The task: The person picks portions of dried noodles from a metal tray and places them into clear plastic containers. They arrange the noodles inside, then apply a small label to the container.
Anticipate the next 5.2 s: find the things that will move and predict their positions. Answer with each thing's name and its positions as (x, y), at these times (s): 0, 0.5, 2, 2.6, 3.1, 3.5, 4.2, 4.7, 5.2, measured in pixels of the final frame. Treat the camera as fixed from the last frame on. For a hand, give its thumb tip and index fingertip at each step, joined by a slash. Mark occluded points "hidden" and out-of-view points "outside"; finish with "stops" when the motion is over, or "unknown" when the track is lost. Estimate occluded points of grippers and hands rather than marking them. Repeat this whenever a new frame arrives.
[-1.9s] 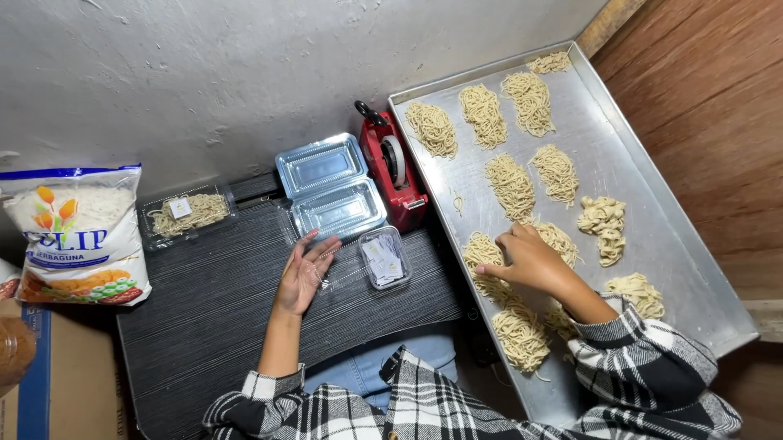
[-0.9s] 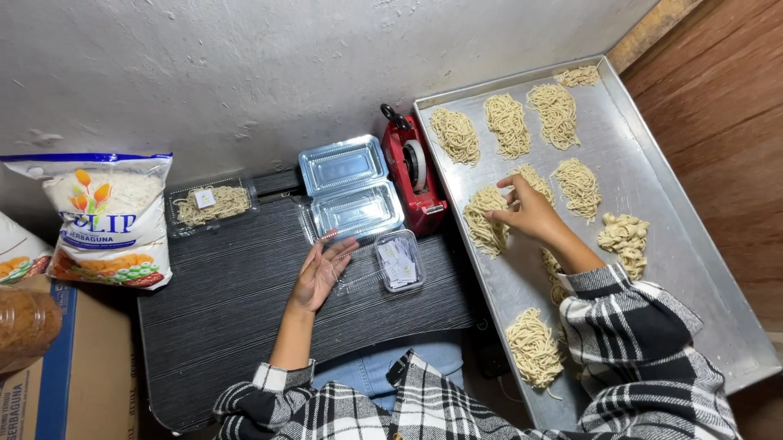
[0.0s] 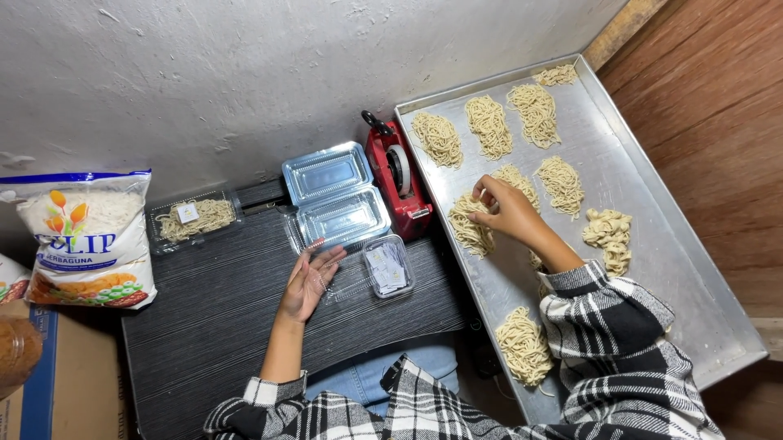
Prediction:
right hand: (474, 223)/(477, 201) (489, 213)/(487, 204) (477, 212)/(478, 209) (486, 226)/(486, 200) (481, 198)/(480, 196) (478, 225)/(496, 218) (466, 228)/(483, 197) (464, 233)/(466, 217) (468, 228)/(488, 197)

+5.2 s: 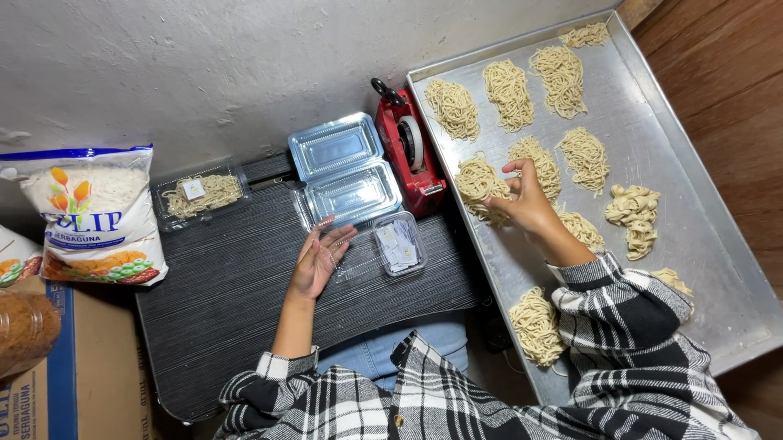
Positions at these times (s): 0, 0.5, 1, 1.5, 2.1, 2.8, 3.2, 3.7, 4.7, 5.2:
right hand: (485, 206)/(507, 173) (485, 213)/(504, 172) (484, 210)/(496, 178) (486, 180)/(490, 180) (492, 199)/(507, 160) (477, 198)/(483, 158) (484, 187)/(491, 177) (509, 158)/(507, 156) (501, 190)/(499, 178) (493, 204)/(503, 172)

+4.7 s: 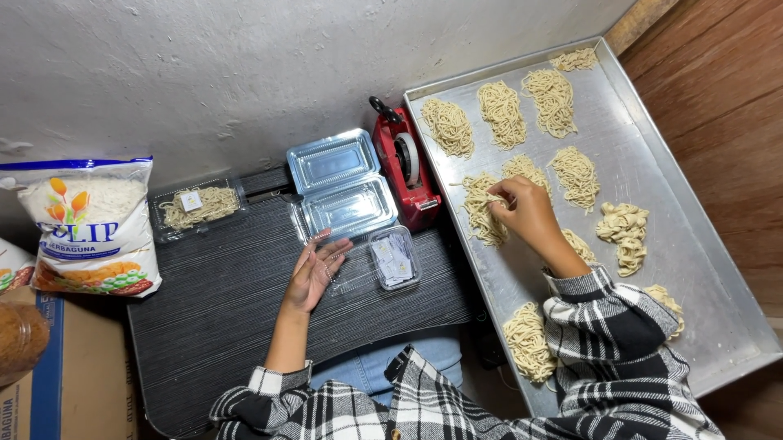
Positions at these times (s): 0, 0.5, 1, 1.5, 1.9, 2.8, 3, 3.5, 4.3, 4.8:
right hand: (494, 207)/(492, 195) (486, 220)/(496, 190) (492, 216)/(493, 205) (499, 196)/(505, 181) (494, 187)/(499, 176) (463, 219)/(496, 192) (472, 215)/(489, 188) (458, 136)/(466, 116) (450, 138)/(448, 117) (467, 95)/(470, 75)

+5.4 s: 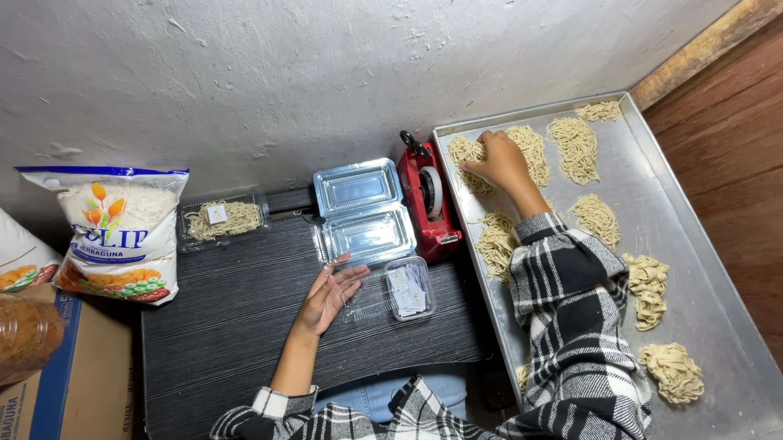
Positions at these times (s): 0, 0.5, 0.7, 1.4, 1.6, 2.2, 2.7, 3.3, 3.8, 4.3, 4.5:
portion of dried noodles: (471, 163) (471, 163) (471, 164) (495, 161) (491, 166) (481, 168) (487, 164) (478, 168) (488, 162) (494, 155) (497, 156)
right hand: (462, 170)/(477, 148) (462, 167)/(478, 150) (467, 163)/(478, 152) (500, 147)/(500, 123) (513, 150)/(509, 140) (482, 159)/(500, 154) (515, 121)/(518, 119) (473, 175)/(483, 166) (504, 148)/(513, 130) (513, 128)/(522, 109) (512, 132)/(519, 109)

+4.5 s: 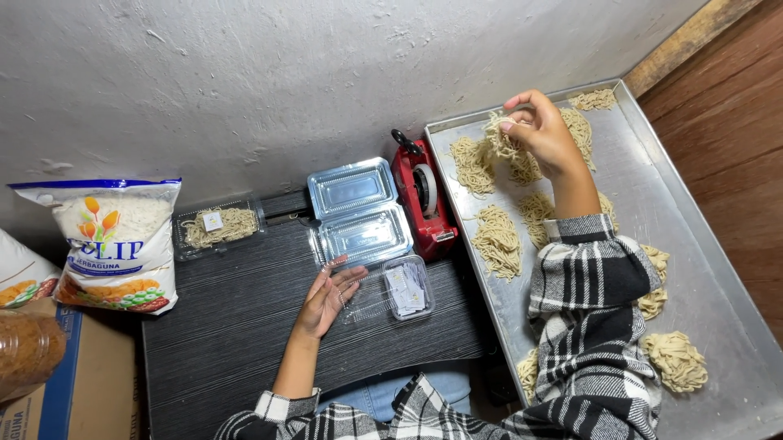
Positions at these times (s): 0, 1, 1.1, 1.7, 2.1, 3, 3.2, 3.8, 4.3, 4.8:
portion of dried noodles: (487, 152) (476, 158) (480, 153) (470, 164) (472, 165) (473, 166) (487, 165) (451, 207) (405, 265) (401, 261)
clear plastic clamshell container: (365, 266) (364, 267) (362, 267) (364, 268) (364, 267) (363, 267) (364, 267) (371, 265) (402, 244) (401, 233)
left hand: (327, 278)/(344, 255) (326, 278)/(343, 255) (326, 278)/(342, 255) (326, 278)/(343, 255) (327, 278)/(343, 255) (326, 278)/(343, 255) (325, 278)/(342, 256) (326, 269)/(343, 253) (359, 232)/(380, 228) (355, 226)/(392, 228)
right hand: (501, 126)/(508, 102) (495, 136)/(491, 125) (503, 123)/(503, 106) (480, 152)/(471, 131) (465, 158)/(481, 151) (473, 162)/(485, 151) (499, 150)/(505, 146) (450, 209)/(442, 187) (400, 279)/(379, 251) (405, 285)/(396, 239)

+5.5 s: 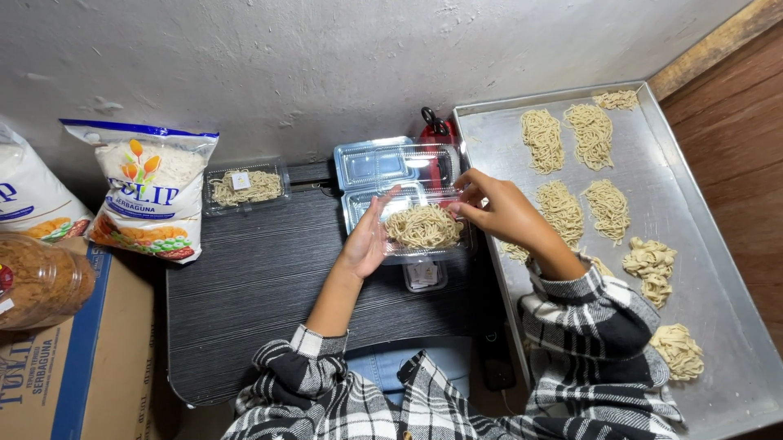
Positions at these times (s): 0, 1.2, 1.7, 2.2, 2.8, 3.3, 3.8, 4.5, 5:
portion of dried noodles: (423, 227) (316, 279) (316, 281) (316, 283) (317, 283) (309, 289) (306, 290) (313, 287) (315, 290)
clear plastic clamshell container: (422, 203) (310, 258) (309, 261) (309, 262) (309, 262) (307, 264) (303, 267) (307, 265) (309, 266)
left hand: (372, 197)/(391, 191) (278, 263)/(278, 259) (294, 292)/(292, 279) (295, 289)/(296, 279) (301, 289)/(293, 278) (294, 286)/(295, 279) (283, 290)/(295, 281) (309, 293)/(292, 281) (299, 295)/(292, 289)
right hand: (451, 214)/(453, 192) (349, 276)/(350, 254) (343, 286)/(344, 271) (337, 294)/(338, 278) (345, 279)/(340, 266) (318, 292)/(322, 278) (310, 292)/(305, 283) (315, 301)/(333, 274) (338, 298)/(331, 280)

